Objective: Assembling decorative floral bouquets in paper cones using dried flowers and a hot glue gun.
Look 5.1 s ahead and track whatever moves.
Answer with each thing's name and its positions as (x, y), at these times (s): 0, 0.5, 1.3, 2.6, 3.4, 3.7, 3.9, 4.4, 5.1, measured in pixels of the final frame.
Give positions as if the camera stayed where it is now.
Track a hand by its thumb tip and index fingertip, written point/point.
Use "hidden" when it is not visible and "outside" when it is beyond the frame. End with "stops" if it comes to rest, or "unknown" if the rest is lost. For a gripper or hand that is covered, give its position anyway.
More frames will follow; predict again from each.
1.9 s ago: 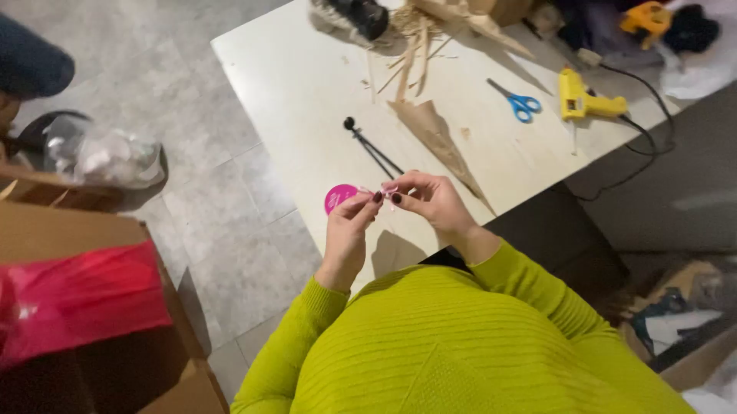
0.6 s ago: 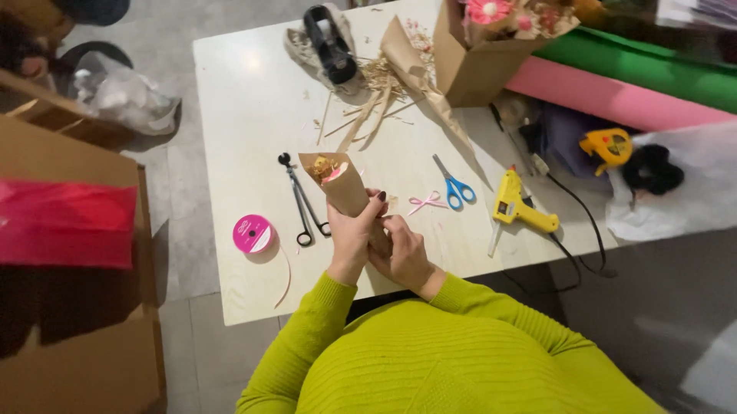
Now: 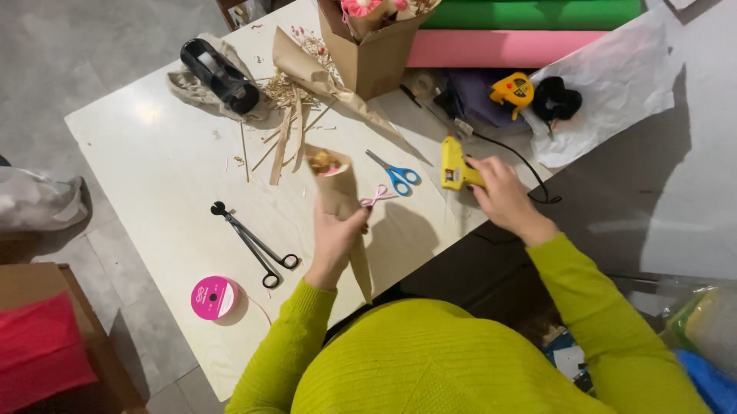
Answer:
short paper cone bouquet: (342, 205) (398, 214) (371, 201) (310, 184) (375, 207) stops
yellow hot glue gun: (455, 168) (455, 184) (472, 185) (473, 194) (441, 194) (443, 193) (443, 194) (449, 197) (445, 192)
left hand: (366, 209)/(346, 187) (417, 225)/(400, 194) (397, 204)/(386, 191) (330, 188)/(321, 170) (402, 221)/(378, 190) (401, 220)/(377, 193) stops
right hand: (473, 191)/(472, 160) (466, 204)/(448, 208) (487, 200)/(456, 196) (489, 209)/(457, 205) (455, 215)/(432, 218) (453, 213)/(440, 220) (454, 214)/(440, 219) (459, 213)/(443, 219) (454, 210)/(442, 212)

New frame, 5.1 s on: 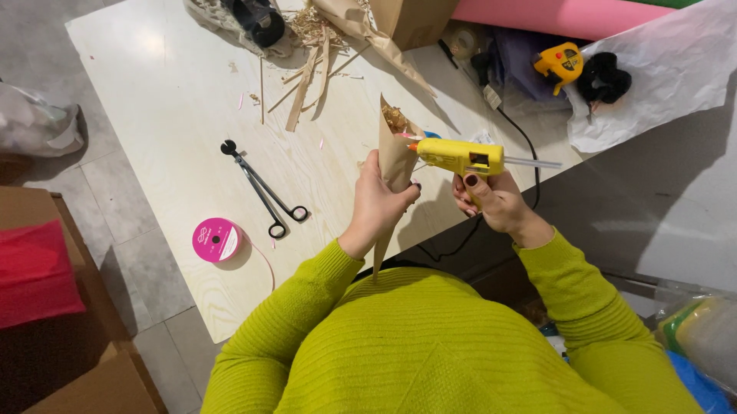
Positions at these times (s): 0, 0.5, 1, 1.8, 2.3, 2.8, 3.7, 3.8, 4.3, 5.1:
small pink ribbon bow: hidden hidden hidden hidden hidden hidden (397, 156) (394, 155) (372, 135) (330, 134)
short paper cone bouquet: (394, 169) (392, 169) (394, 170) (394, 170) (394, 170) (386, 164) (330, 157) (327, 157) (334, 158) (341, 161)
yellow hot glue gun: (464, 159) (463, 170) (465, 166) (465, 169) (460, 169) (468, 164) (472, 131) stops
left hand: (419, 186)/(395, 157) (415, 186)/(393, 157) (417, 187)/(395, 157) (417, 187)/(395, 159) (417, 186)/(395, 157) (408, 178)/(389, 151) (354, 161)/(339, 144) (352, 161)/(337, 146) (357, 162)/(338, 145) (364, 165)/(342, 145)
right hand: (471, 178)/(457, 180) (464, 193)/(456, 186) (471, 187)/(456, 183) (469, 192)/(454, 180) (465, 189)/(453, 185) (468, 190)/(471, 164) (406, 158)/(403, 149) (402, 159)/(401, 153) (381, 133)/(384, 129) (349, 139)/(337, 130)

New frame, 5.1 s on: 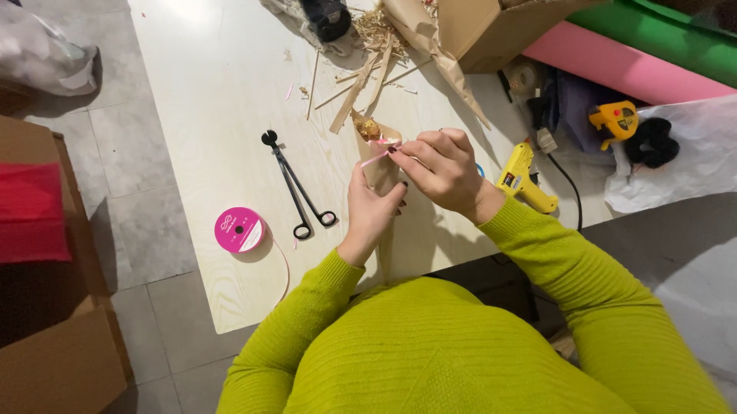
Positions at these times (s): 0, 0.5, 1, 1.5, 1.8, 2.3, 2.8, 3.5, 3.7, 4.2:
small pink ribbon bow: (383, 151) (384, 153) (385, 148) (388, 155) (384, 158) (381, 174) (396, 216) (374, 158) (325, 120) outside
short paper cone bouquet: (381, 176) (382, 177) (384, 177) (382, 177) (384, 179) (379, 181) (394, 192) (371, 168) (334, 140) (258, 45)
left hand: (404, 185)/(385, 161) (404, 184)/(386, 162) (406, 185)/(390, 160) (404, 184)/(387, 160) (406, 185)/(389, 156) (408, 187)/(388, 152) (427, 213)/(424, 175) (397, 175)/(386, 151) (361, 142)/(342, 119) (280, 37)/(233, 21)
right hand: (405, 161)/(396, 150) (408, 146)/(438, 92) (391, 153)/(413, 112) (409, 150)/(415, 112) (390, 161)/(413, 109) (435, 172)/(433, 113) (388, 223)/(386, 199) (367, 232)/(370, 210) (350, 201)/(356, 181) (321, 139)/(322, 119)

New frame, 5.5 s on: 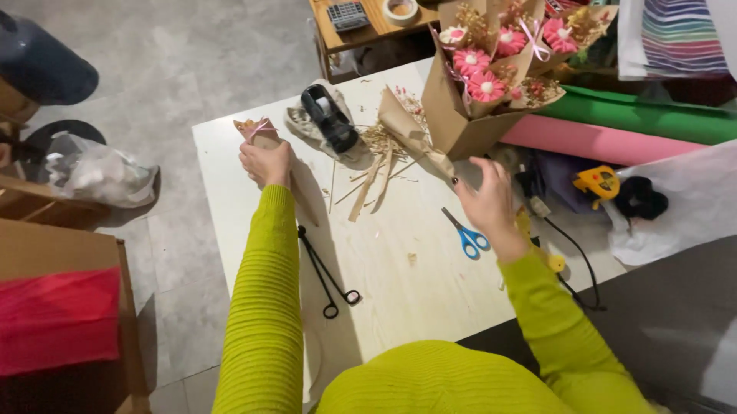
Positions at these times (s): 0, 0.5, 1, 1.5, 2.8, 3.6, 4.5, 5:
small pink ribbon bow: (259, 128) (269, 144) stops
short paper cone bouquet: (276, 159) (287, 166) (289, 177) stops
long paper cone bouquet: (415, 138) (415, 138) (388, 177) (358, 259) (293, 292) (288, 302) (309, 273) (292, 310)
blue-handled scissors: (466, 236) (466, 236) (466, 236) (466, 236) (466, 236) (473, 237) (446, 289) (451, 346)
left hand: (286, 145)/(251, 144) (301, 157)/(254, 164) (385, 250)/(374, 213) (359, 275)/(366, 249) (274, 324)/(303, 261) (311, 337)/(327, 296) (343, 289)/(341, 265) (358, 350)/(350, 302)
right hand: (465, 179)/(476, 160) (445, 180)/(442, 171) (431, 259)/(436, 236) (418, 338)/(408, 317) (472, 257)/(483, 248) (479, 250)/(488, 248) (434, 311)/(426, 302) (440, 366)/(445, 351)

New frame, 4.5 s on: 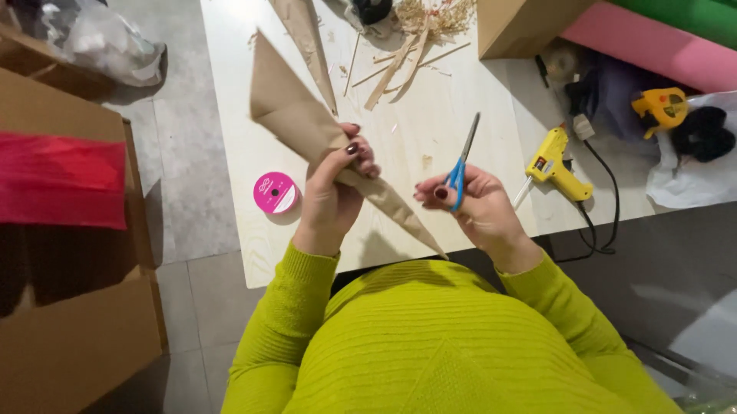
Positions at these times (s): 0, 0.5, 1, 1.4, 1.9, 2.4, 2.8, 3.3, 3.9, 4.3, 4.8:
long paper cone bouquet: (317, 136) (296, 155) (259, 186) (265, 193) (274, 187) (270, 216) (264, 236) (271, 217) (294, 197) (295, 220) (279, 254)
blue-handled scissors: (459, 170) (455, 225) (518, 241) (519, 297) (515, 289) (509, 298) (507, 303) (522, 307) (497, 242) (528, 252) (513, 270)
left hand: (351, 150)/(352, 130) (359, 202)/(357, 154) (346, 247)/(347, 220) (306, 207)/(342, 236) (292, 211)/(357, 236) (305, 229)/(343, 260) (313, 251)/(344, 274) (322, 232)/(353, 255) (392, 258)/(402, 216) (387, 251)/(383, 227) (371, 274)/(367, 261)
right hand: (442, 192)/(435, 184) (439, 244)/(446, 233) (538, 274)/(514, 279) (550, 322)/(519, 329) (557, 310)/(541, 324) (544, 321)/(527, 327) (545, 322)/(523, 334) (549, 342)/(537, 326) (476, 250)/(491, 244) (491, 257)/(518, 248) (521, 296)/(538, 282)

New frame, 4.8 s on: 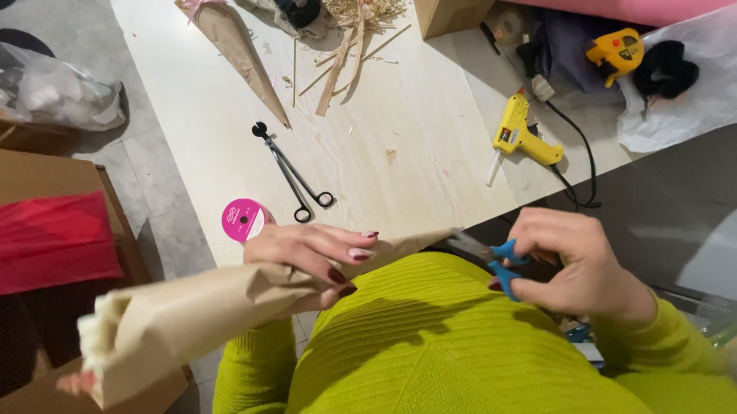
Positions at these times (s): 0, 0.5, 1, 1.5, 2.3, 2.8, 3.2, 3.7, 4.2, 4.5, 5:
long paper cone bouquet: (242, 297) (232, 326) (208, 238) (191, 199) (208, 188) (209, 185) (209, 185) (211, 185) (208, 184) (208, 184) (222, 189)
blue-handled scissors: (493, 256) (485, 258) (496, 246) (464, 254) (444, 268) (441, 270) (440, 271) (439, 277) (436, 277) (438, 278) (450, 280)
left hand: (345, 294)/(336, 283) (319, 324)/(327, 311) (314, 235)/(309, 216) (290, 219)/(289, 202) (298, 217)/(298, 199) (298, 218)/(298, 197) (299, 221)/(298, 202) (299, 226)/(300, 205) (301, 227)/(299, 204) (305, 229)/(303, 208) (319, 236)/(318, 217)
right hand: (507, 279)/(521, 263) (521, 269)/(535, 240) (521, 278)/(530, 263) (492, 285)/(499, 274) (463, 297)/(468, 295) (458, 302)/(470, 298) (459, 301)/(467, 300) (452, 311)/(466, 303) (455, 307)/(462, 306) (455, 309)/(452, 306) (463, 315)/(456, 304)

